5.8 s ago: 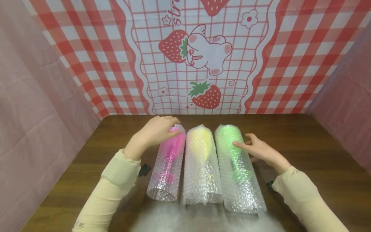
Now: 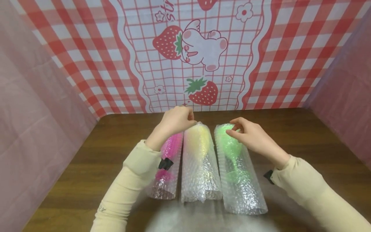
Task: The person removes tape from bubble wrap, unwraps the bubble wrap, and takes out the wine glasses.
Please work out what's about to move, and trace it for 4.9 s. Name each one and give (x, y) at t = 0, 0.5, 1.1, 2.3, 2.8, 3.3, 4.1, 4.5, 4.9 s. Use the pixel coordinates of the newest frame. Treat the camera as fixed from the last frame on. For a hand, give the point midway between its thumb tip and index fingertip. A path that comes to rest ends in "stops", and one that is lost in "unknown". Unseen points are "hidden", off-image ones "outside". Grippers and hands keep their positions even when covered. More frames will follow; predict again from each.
pink wine glass in bubble wrap: (167, 160) (167, 160) (162, 159) (160, 151) (151, 141) (144, 134) (134, 130) (131, 128) (128, 129)
yellow wine glass in bubble wrap: (200, 162) (200, 162) (199, 161) (190, 154) (179, 144) (173, 139) (163, 131) (161, 130) (158, 130)
left hand: (198, 122) (179, 123) (169, 134) (165, 136) (156, 127) (145, 122) (132, 121) (128, 122) (126, 122)
right hand: (231, 127) (209, 136) (204, 142) (196, 136) (185, 127) unknown

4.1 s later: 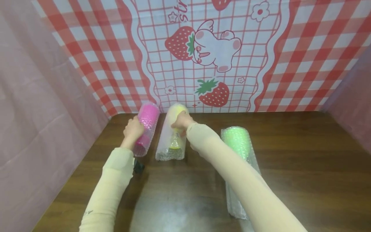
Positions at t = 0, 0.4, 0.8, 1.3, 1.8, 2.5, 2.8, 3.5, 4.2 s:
yellow wine glass in bubble wrap: (173, 132) (171, 131) (168, 131) stops
green wine glass: (239, 150) (239, 150) (239, 150) (239, 150) (239, 150) (239, 150) (239, 150) (243, 158) (237, 162)
clear bubble wrap sheet: (243, 168) (243, 168) (243, 168) (243, 168) (243, 168) (243, 168) (243, 168) (246, 178) (241, 184)
left hand: (142, 121) (139, 122) (137, 122) (139, 122) (145, 113) (193, 122) (210, 131) (229, 139) (225, 143)
right hand: (182, 119) (179, 118) (177, 118) (173, 121) (175, 122) (213, 124) (233, 128) (245, 138) (241, 145)

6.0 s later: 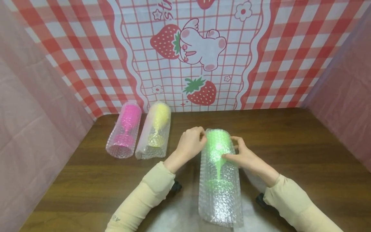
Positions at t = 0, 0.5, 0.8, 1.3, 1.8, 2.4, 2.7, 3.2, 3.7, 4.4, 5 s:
left hand: (208, 136) (211, 133) (208, 129) (207, 129) (201, 130) (204, 131) (207, 131) (209, 131) (209, 130) (204, 130) (198, 133)
right hand: (230, 145) (230, 144) (230, 145) (231, 145) (232, 146) (233, 146) (234, 142) (220, 136) (218, 139) (219, 139) (222, 139)

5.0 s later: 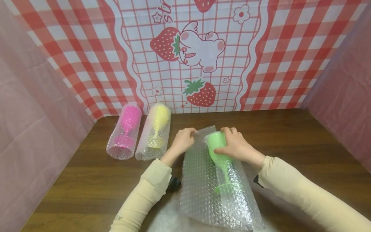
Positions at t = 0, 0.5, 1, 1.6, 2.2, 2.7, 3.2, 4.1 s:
green wine glass: (221, 159) (224, 159) (226, 159) (226, 159) (229, 160) (230, 160) (231, 159) (234, 159)
left hand: (198, 134) (196, 138) (200, 134) (202, 131) (195, 129) (191, 129) stops
right hand: (222, 139) (226, 139) (227, 137) (226, 135) (233, 132) (239, 130) stops

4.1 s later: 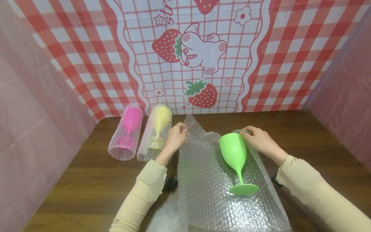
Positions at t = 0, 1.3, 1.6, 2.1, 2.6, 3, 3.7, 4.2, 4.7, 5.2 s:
clear bubble wrap sheet: (224, 180) (229, 177) (230, 177) (230, 176) (231, 175) (232, 175) (232, 176) (231, 176) (227, 176) (226, 177)
right hand: (243, 131) (257, 132) (259, 133) (262, 137) (264, 139) (264, 139) (265, 122) (251, 131) (239, 151) (239, 155)

